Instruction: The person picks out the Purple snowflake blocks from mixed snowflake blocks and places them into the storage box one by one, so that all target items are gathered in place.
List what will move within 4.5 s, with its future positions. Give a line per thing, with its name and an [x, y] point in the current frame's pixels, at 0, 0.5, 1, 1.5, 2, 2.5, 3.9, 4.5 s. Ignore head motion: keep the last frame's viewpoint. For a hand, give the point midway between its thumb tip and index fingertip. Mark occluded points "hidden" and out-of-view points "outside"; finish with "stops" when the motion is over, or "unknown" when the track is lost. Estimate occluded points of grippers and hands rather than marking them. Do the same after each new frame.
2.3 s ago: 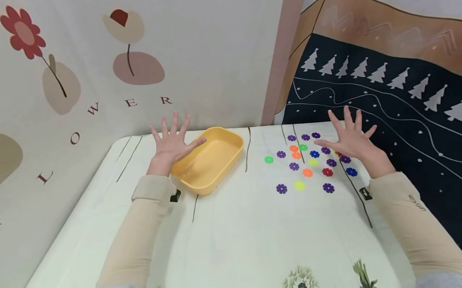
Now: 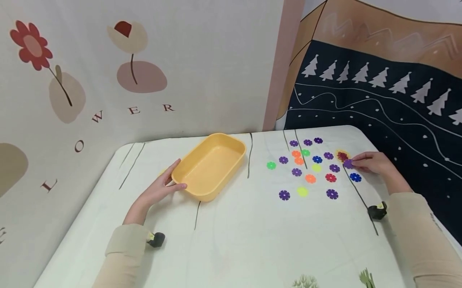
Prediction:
purple snowflake block: [349, 164] [341, 158] [324, 153] [292, 150] [258, 147] [223, 150] [191, 179] [190, 179]
right hand: [349, 161] [341, 156] [322, 150] [290, 147] [256, 143] [220, 147] [187, 175] [190, 167]

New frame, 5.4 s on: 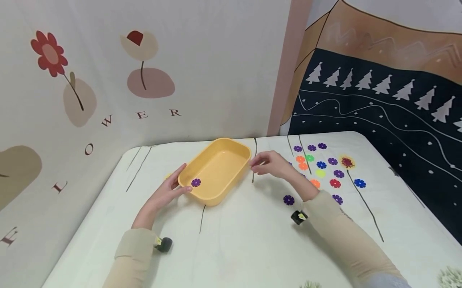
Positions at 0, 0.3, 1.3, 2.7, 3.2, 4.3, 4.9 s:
purple snowflake block: [289, 200] [289, 200] [289, 199] [244, 166] [222, 163] [203, 175] [203, 176]
right hand: [245, 167] [264, 177] [282, 201] [239, 163] [219, 160] [199, 172] [199, 172]

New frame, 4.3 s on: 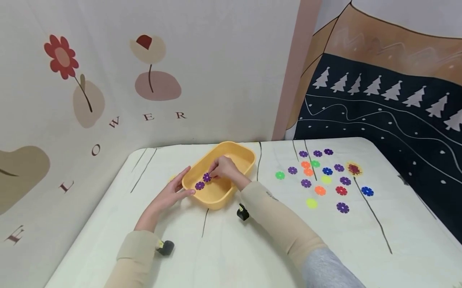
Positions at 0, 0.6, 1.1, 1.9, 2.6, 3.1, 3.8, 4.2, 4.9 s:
purple snowflake block: [343, 207] [343, 207] [343, 207] [343, 207] [343, 207] [343, 207] [343, 207] [337, 203] [307, 175]
right hand: [203, 175] [204, 175] [207, 165] [259, 160] [317, 185] [335, 198] [340, 208] [334, 200] [304, 172]

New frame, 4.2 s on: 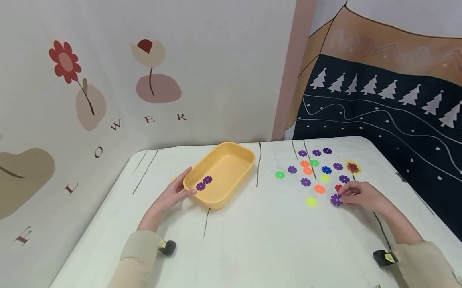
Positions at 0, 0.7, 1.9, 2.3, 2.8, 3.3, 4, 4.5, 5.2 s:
purple snowflake block: [336, 200] [307, 173] [216, 163] [211, 169] [213, 173] stops
right hand: [333, 198] [304, 171] [213, 162] [208, 167] [210, 172] [213, 164] [244, 151] [273, 151] [288, 163]

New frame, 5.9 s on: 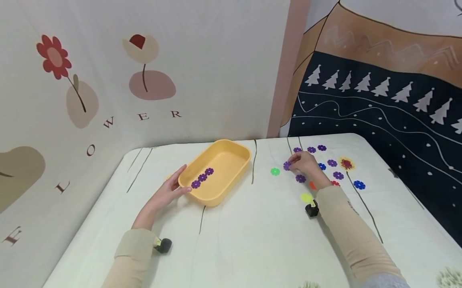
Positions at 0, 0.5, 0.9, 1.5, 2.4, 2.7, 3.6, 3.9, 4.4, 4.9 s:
purple snowflake block: [287, 166] [283, 159] [272, 149] [248, 143] [216, 157] [214, 163] stops
right hand: [283, 164] [280, 156] [269, 146] [245, 141] [212, 155] [210, 161] [218, 151] [233, 148] [273, 158] [293, 174]

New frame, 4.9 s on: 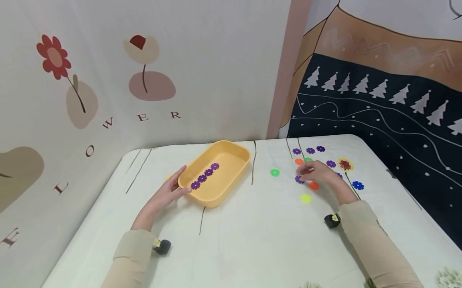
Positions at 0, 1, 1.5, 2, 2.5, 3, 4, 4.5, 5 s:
purple snowflake block: [300, 179] [287, 166] [257, 154] [228, 154] [222, 157] [221, 160] stops
right hand: [293, 175] [283, 163] [253, 151] [224, 152] [218, 156] [217, 158] [271, 141] [324, 152] unknown

